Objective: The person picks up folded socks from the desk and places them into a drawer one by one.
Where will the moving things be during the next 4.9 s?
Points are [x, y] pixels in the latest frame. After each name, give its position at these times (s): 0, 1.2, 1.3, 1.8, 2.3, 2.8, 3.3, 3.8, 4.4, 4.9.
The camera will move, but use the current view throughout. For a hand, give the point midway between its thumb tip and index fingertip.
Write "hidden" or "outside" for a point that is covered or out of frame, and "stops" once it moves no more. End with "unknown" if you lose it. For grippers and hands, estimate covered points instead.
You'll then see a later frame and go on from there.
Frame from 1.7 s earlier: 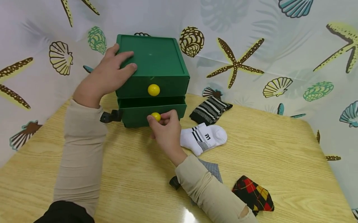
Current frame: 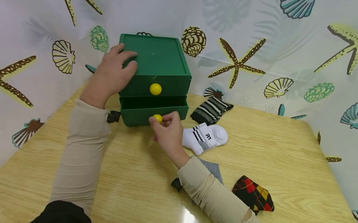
green drawer with yellow knob: [154, 113] [156, 125] [156, 126] [157, 131] [159, 136] stops
black, red and yellow argyle socks: [255, 195] [255, 195] [255, 195] [255, 195] [255, 195] [255, 195] [255, 195] [255, 195] [255, 195] [274, 202]
right hand: [149, 118] [151, 132] [151, 134] [152, 140] [153, 147] [155, 149] [181, 157] [220, 159] [255, 164] [254, 188]

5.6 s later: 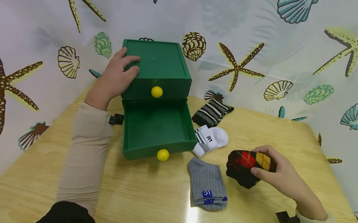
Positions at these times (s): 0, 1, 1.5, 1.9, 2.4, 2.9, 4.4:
black, red and yellow argyle socks: [249, 167] [162, 123] [148, 131] stops
white socks with black stripes: [209, 139] [209, 139] [209, 139] [209, 139] [209, 139] [209, 139] [240, 146]
right hand: [236, 155] [157, 109] [148, 120] [146, 124] [161, 114] [195, 122] [230, 142]

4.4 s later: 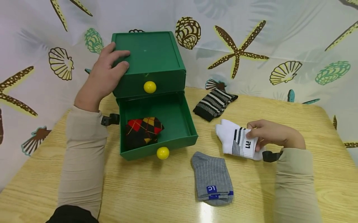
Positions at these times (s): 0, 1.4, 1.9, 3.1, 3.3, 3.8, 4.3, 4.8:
white socks with black stripes: [239, 141] [245, 145] [243, 145] [194, 113] [179, 115] [171, 116] stops
right hand: [233, 134] [234, 139] [234, 140] [190, 108] [172, 110] [165, 104] [165, 118] [164, 124]

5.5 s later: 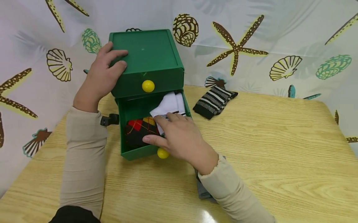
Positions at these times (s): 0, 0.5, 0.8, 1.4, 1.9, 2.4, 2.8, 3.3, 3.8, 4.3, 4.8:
green drawer with yellow knob: [158, 139] [158, 139] [158, 139] [158, 139] [158, 139] [155, 133] [156, 127] [153, 121] [152, 114] [151, 107] [150, 101]
right hand: [144, 125] [155, 139] [156, 145] [159, 147] [155, 150] [154, 144] [152, 135] [149, 124] [148, 116] [147, 108] [146, 103]

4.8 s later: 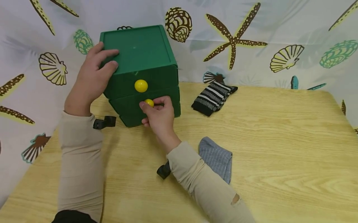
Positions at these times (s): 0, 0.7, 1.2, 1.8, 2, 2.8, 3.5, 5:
green drawer with yellow knob: [143, 117] [143, 117] [151, 116] [150, 118] [150, 121] [151, 131] [152, 136] [153, 138]
right hand: [142, 103] [144, 107] [147, 117] [149, 119] [149, 122] [152, 137] [154, 143] [180, 158]

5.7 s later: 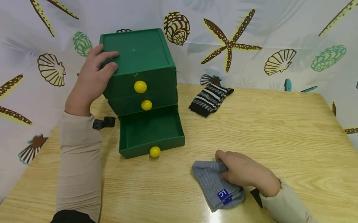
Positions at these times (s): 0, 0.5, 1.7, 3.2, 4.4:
gray socks with blue label: [217, 184] [215, 168] [205, 137] [172, 127] [166, 132]
right hand: [205, 164] [200, 146] [193, 125] [167, 115] [162, 118]

